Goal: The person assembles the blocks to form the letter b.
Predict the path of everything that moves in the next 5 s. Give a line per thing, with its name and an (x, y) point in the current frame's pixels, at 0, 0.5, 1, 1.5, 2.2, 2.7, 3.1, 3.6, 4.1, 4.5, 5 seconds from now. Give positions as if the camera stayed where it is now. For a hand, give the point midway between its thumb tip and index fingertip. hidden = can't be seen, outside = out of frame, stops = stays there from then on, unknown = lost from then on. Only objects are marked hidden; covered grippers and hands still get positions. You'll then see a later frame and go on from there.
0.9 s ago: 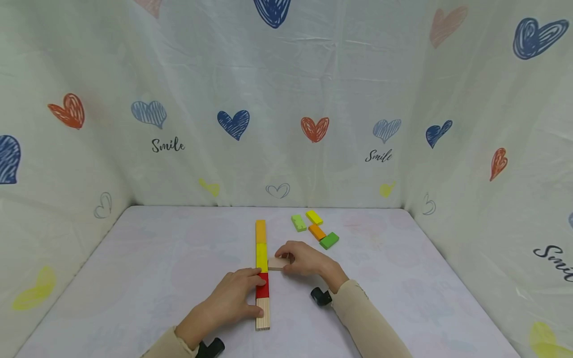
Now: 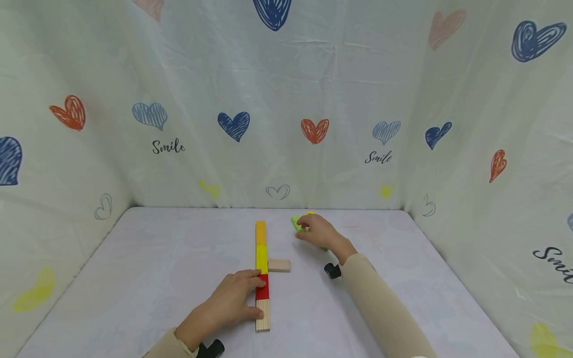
light green block: (297, 225) (297, 221) (296, 223) (293, 228) (293, 237) (292, 237) (295, 242) (298, 248) (301, 255) (302, 261) (300, 265)
right hand: (294, 232) (294, 224) (294, 226) (294, 231) (294, 239) (291, 240) (294, 244) (297, 250) (299, 258) (299, 263) (298, 268)

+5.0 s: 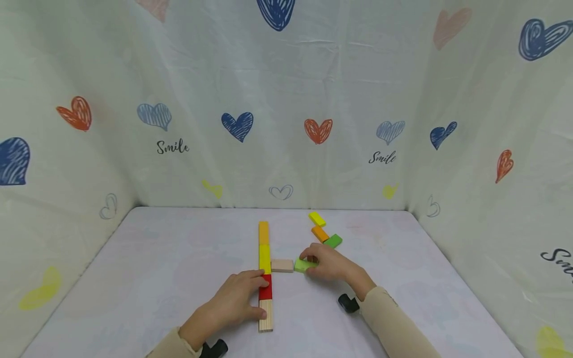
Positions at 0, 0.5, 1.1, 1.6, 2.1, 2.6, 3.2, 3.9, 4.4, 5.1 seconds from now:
right hand: (301, 268) (300, 269) (300, 270) (299, 271) (301, 266) (309, 256) (313, 245) (314, 239) (316, 238) (323, 243)

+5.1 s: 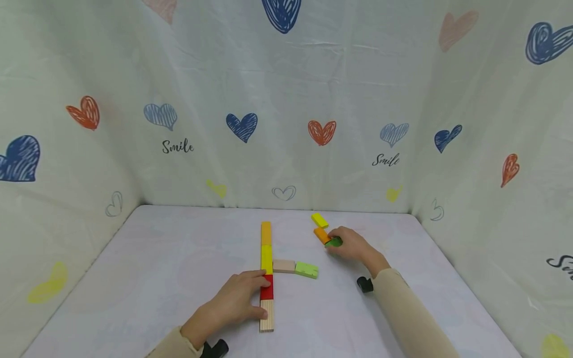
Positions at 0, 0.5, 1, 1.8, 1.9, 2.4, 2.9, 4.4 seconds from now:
dark green block: (334, 243) (334, 249) (335, 254) (334, 260) (333, 261) (333, 264) (333, 272) (327, 283)
right hand: (326, 245) (330, 251) (332, 257) (332, 264) (331, 265) (331, 266) (327, 275) (320, 286)

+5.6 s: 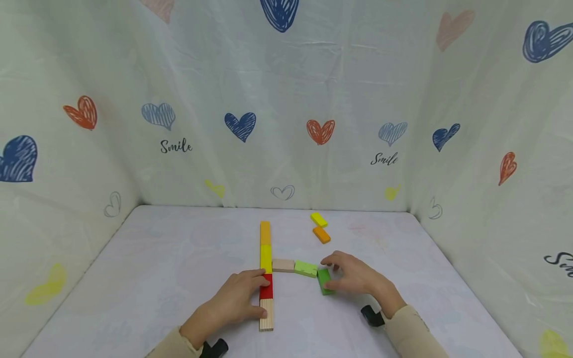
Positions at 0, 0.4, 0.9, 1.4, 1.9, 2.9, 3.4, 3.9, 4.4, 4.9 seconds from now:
right hand: (320, 278) (321, 265) (318, 247) (318, 238) (321, 237) (321, 240) (319, 238) (319, 239) (318, 240) (315, 248)

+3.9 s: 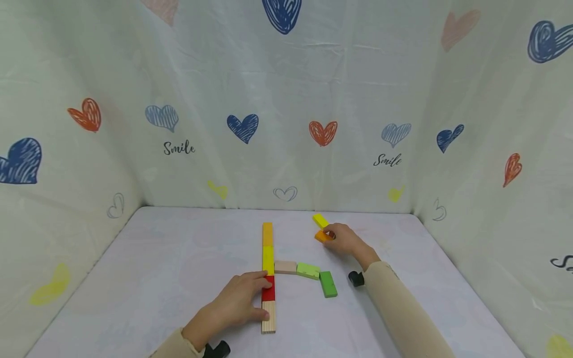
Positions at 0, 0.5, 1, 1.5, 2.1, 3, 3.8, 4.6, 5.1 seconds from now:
orange block: (323, 237) (322, 240) (320, 246) (319, 256) (310, 275) (294, 312) (288, 320) stops
right hand: (322, 240) (320, 242) (318, 249) (315, 260) (304, 280) (288, 318) (280, 328) stops

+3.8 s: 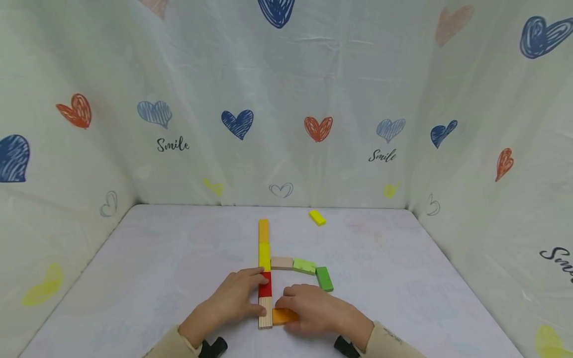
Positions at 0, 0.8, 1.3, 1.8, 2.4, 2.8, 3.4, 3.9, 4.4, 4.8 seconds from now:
right hand: (277, 324) (272, 325) (275, 325) (277, 325) (280, 325) (280, 324) (279, 322) (291, 280) (303, 241) (309, 226)

